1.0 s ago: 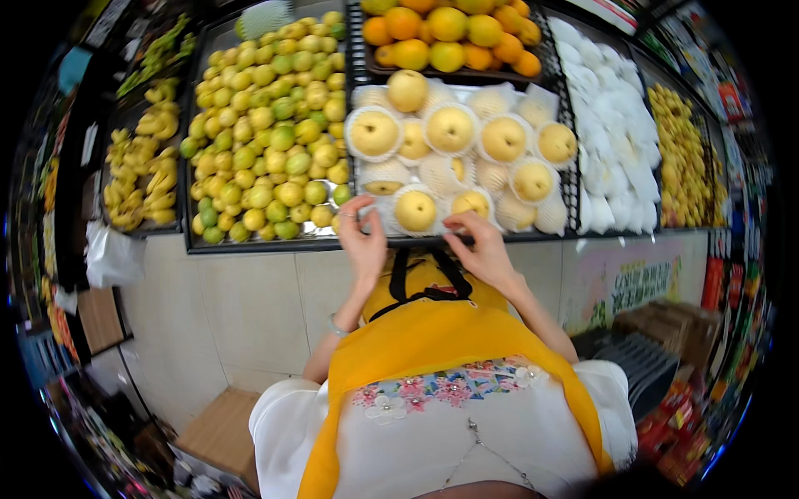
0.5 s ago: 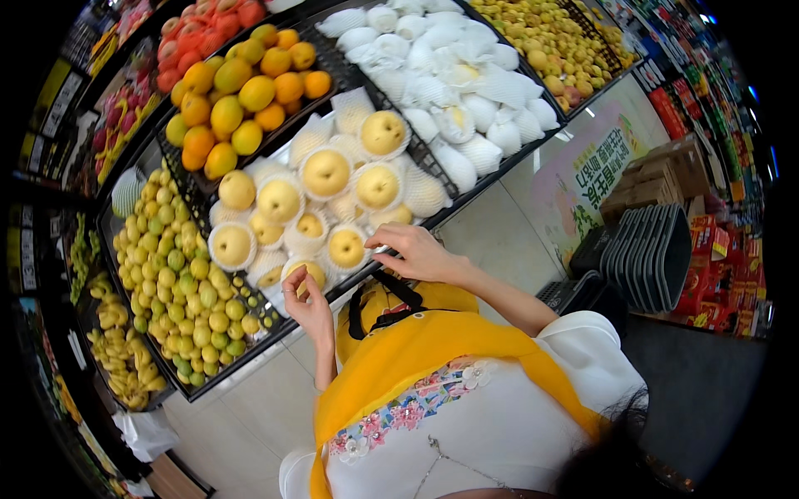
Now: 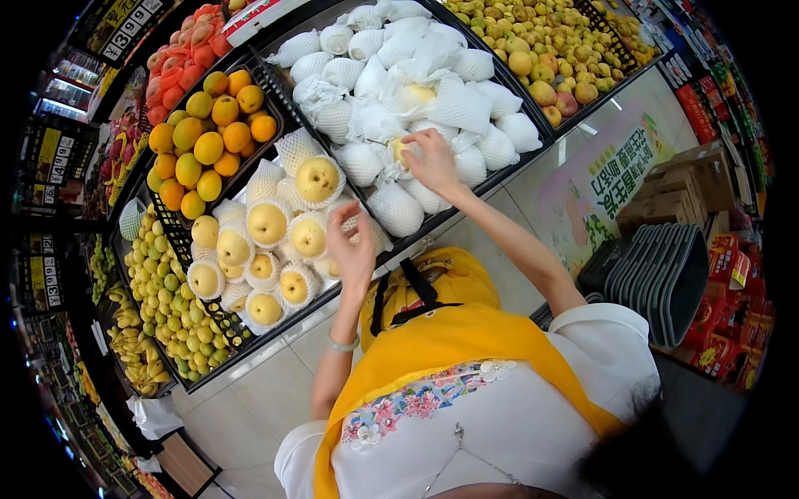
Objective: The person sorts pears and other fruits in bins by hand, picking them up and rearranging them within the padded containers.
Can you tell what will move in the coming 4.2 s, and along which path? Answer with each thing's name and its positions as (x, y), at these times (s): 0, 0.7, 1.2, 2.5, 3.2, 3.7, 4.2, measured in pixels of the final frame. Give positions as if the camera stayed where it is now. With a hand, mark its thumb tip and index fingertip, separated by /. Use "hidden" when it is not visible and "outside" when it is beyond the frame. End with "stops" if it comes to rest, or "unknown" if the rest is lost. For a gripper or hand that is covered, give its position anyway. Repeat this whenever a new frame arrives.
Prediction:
yellow pear in white paper and foam wrap: (401, 153) (405, 157) (412, 161) (396, 170) (402, 167) (404, 160) (404, 160)
left hand: (363, 215)/(358, 204) (382, 169)/(382, 159) (387, 164)/(379, 155) (371, 167)/(367, 162) (391, 184)/(374, 162) (402, 187)/(384, 168) (367, 342)/(360, 339)
right hand: (406, 155)/(407, 145) (419, 144)/(408, 135) (404, 143)/(405, 141) (384, 141)/(388, 139) (418, 168)/(395, 144) (422, 161)/(403, 133) (359, 341)/(344, 340)

